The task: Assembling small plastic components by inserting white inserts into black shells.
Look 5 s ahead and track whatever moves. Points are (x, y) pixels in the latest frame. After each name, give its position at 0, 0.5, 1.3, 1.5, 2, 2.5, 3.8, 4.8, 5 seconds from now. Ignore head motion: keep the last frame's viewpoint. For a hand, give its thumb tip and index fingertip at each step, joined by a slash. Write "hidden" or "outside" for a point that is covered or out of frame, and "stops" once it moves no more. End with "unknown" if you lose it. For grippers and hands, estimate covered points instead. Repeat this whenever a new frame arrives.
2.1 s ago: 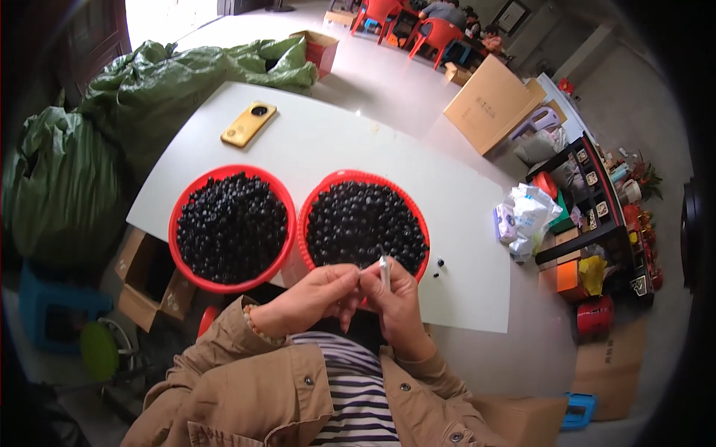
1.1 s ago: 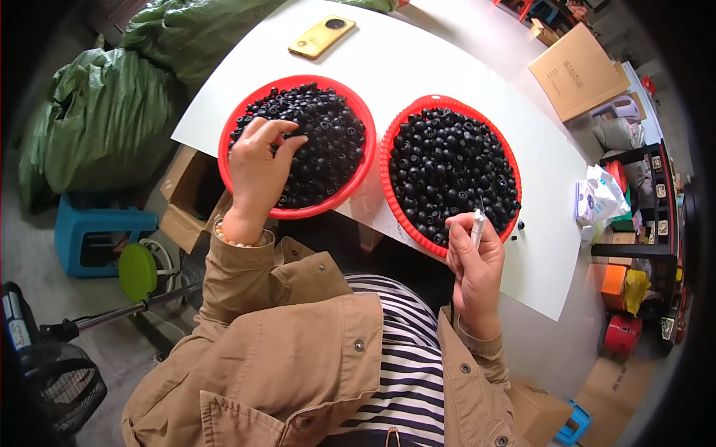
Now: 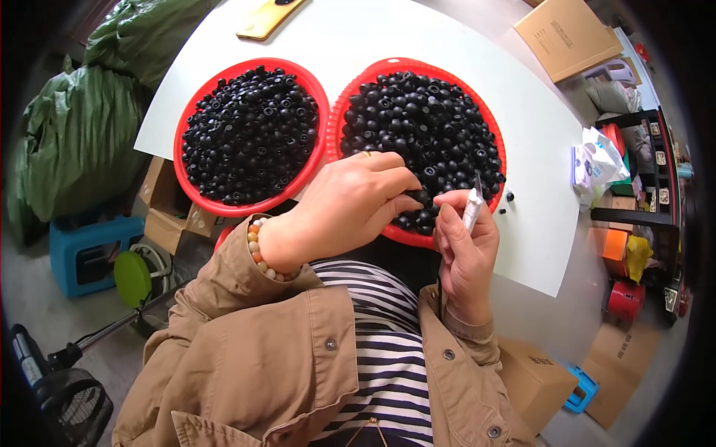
small blade with white-wrapped handle: (473, 205) (456, 200) (405, 206) (403, 209) (404, 200) (402, 215) (399, 207) (432, 190) (429, 188)
black plastic shell: (420, 197) (417, 208) (389, 186) (385, 187) (386, 189) (382, 188) (380, 189) (230, 147) hidden
left hand: (406, 203)/(410, 189) (410, 212)/(415, 196) (382, 188)/(392, 178) (378, 189)/(389, 179) (379, 189)/(389, 180) (367, 178)/(388, 176) (372, 182)/(398, 177) (235, 160)/(231, 143) (262, 153)/(261, 139)
right hand: (444, 209)/(440, 200) (430, 204)/(426, 203) (411, 221)/(407, 186) (411, 223)/(401, 190) (415, 214)/(402, 184) (408, 232)/(403, 188) (408, 226)/(402, 191) (433, 204)/(434, 175) (431, 204)/(431, 177)

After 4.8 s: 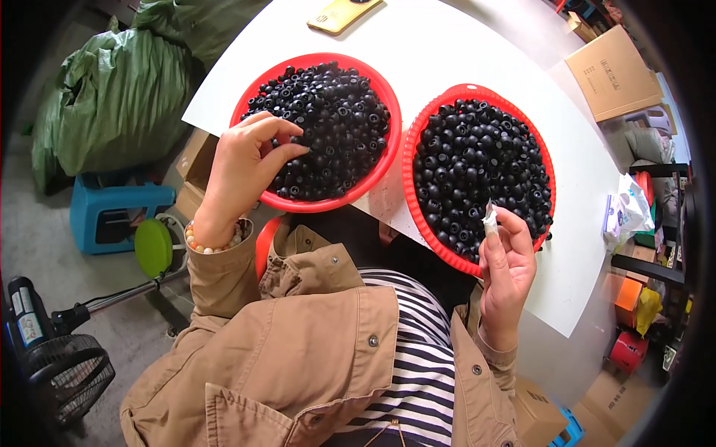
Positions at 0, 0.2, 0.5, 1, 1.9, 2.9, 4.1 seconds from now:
small blade with white-wrapped handle: (490, 221) (488, 219) (490, 219) (485, 223) (477, 232) (476, 248) (460, 247)
black plastic shell: hidden hidden hidden hidden (442, 191) (461, 229) (455, 223)
left hand: (300, 154)/(298, 135) (335, 154)/(336, 140) (426, 210)/(435, 203) (435, 216)/(428, 207) (437, 169)/(452, 179) (451, 220)/(458, 225) (447, 211)/(455, 220)
right hand: (490, 235)/(494, 208) (488, 235)/(492, 209) (489, 234)/(492, 209) (486, 237)/(487, 212) (472, 251)/(479, 218) (469, 262)/(476, 216) (456, 265)/(463, 226)

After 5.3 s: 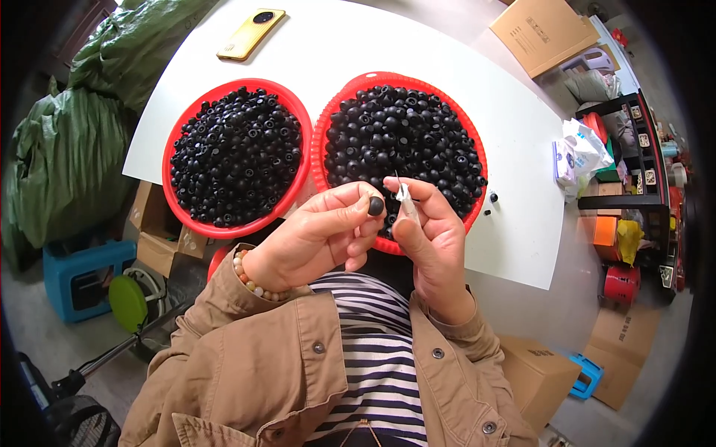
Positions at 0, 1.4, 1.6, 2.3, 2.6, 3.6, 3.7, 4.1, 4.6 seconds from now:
small blade with white-wrapped handle: (405, 200) (425, 201) (440, 198) (427, 200) (427, 203) (428, 211) (429, 212) (430, 230) (424, 213)
black plastic shell: hidden hidden hidden hidden hidden (398, 212) (398, 214) (392, 242) (391, 227)
left hand: (364, 199)/(377, 205) (202, 140)/(200, 138) (287, 165)/(288, 155) (347, 198)/(333, 190) (339, 188)/(325, 186) (393, 212)/(388, 214) (391, 209)/(389, 214) (388, 246)/(386, 233) (392, 234)/(389, 219)
right hand: (404, 216)/(392, 186) (400, 210)/(400, 207) (414, 210)/(412, 203) (405, 211)/(404, 211) unknown

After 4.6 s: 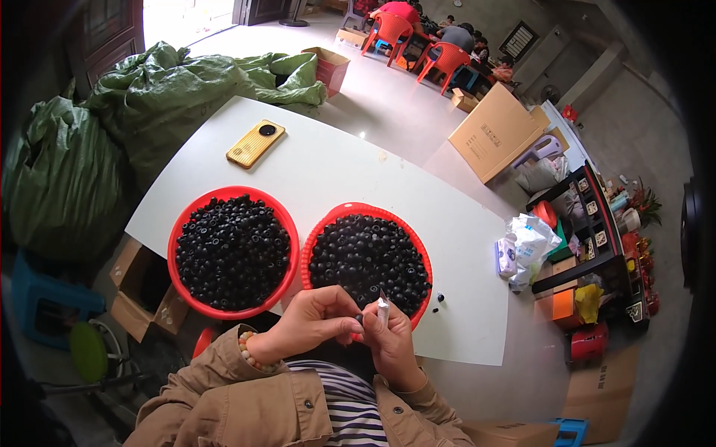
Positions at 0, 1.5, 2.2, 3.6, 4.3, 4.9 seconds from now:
small blade with white-wrapped handle: (383, 310) (349, 315) (351, 315) (381, 303) (350, 316) (365, 307)
black plastic shell: (359, 320) (339, 298) (342, 300) (349, 311) (342, 302) (335, 291)
left hand: (361, 323)/(358, 314) (331, 295)/(336, 293) (335, 299)/(340, 297) (339, 300)/(346, 312) (330, 289)/(339, 302) (327, 288)/(331, 290)
right hand: (370, 313)/(365, 323) (351, 328)/(348, 301) (353, 326)/(348, 303) (363, 312)/(358, 304) (353, 326)/(350, 300) (366, 314)/(365, 290)

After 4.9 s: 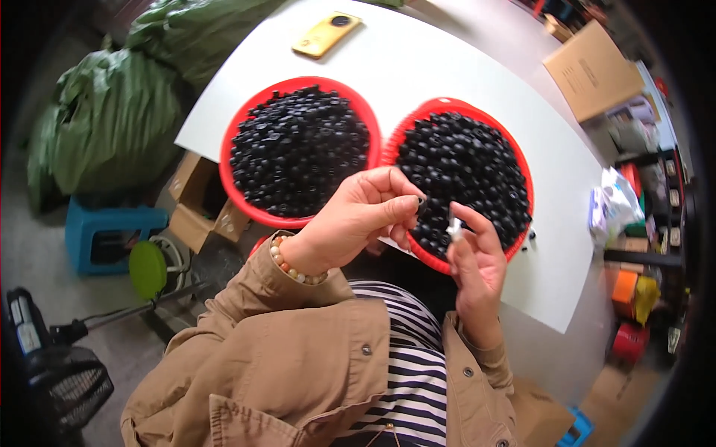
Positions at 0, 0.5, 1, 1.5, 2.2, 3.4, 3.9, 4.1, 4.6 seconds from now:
small blade with white-wrapped handle: (455, 229) (449, 226) (449, 230) (472, 226) (478, 231) (475, 239) (484, 236) (459, 232) (437, 245)
black plastic shell: (421, 202) (255, 148) hidden hidden hidden hidden hidden hidden hidden
black plastic shell: hidden hidden hidden hidden hidden (450, 241) (440, 218) (431, 212) (425, 223)
left hand: (411, 198)/(415, 200) (248, 144)/(253, 145) (268, 140)/(271, 139) (407, 210)/(397, 202) (417, 208)/(407, 203) (453, 249)/(459, 240) (440, 223)/(449, 215) (431, 217)/(447, 205) (426, 221)/(427, 205)
right hand: (456, 240)/(457, 207) (450, 236)/(445, 212) (448, 240)/(445, 217) (471, 238)/(463, 213) (479, 239)/(473, 216) (456, 247)/(458, 236) (493, 243)/(464, 225) (462, 243)/(456, 218) (441, 260)/(435, 225)

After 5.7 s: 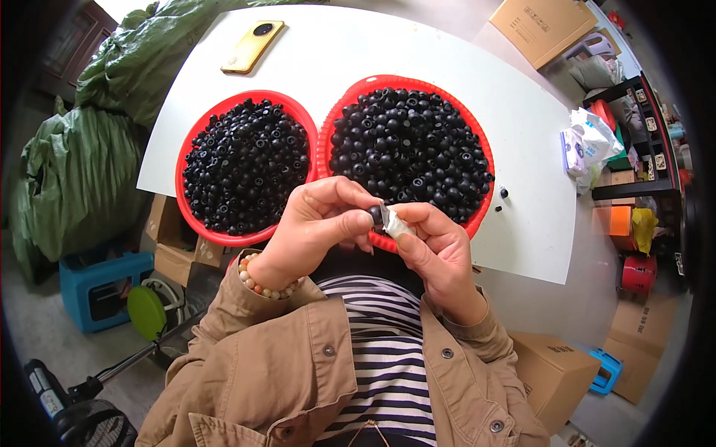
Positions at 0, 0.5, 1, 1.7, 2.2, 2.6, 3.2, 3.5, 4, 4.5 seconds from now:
small blade with white-wrapped handle: (394, 225) (389, 228) (388, 229) (389, 238) (399, 214) (411, 207) (409, 207) (419, 200) (419, 197) (407, 206)
black plastic shell: (376, 213) (369, 205) (370, 209) (370, 232) (363, 214) hidden hidden hidden hidden hidden
left hand: (368, 217)/(375, 207) (352, 196)/(367, 193) (353, 197)/(372, 197) (361, 210)/(374, 221) (347, 196)/(364, 204) (211, 175)/(215, 172) (186, 177)/(184, 178) (262, 183)/(260, 178) (361, 174)/(356, 159) (361, 182)/(355, 174)
right hand: (403, 238)/(387, 212) (396, 244)/(388, 208) (395, 245)/(390, 204) (399, 248)/(387, 213) (406, 224)/(395, 188) (414, 215)/(404, 187) (414, 219)/(403, 193) (425, 212)/(412, 185) (426, 210)/(412, 184) (414, 215)/(402, 192)

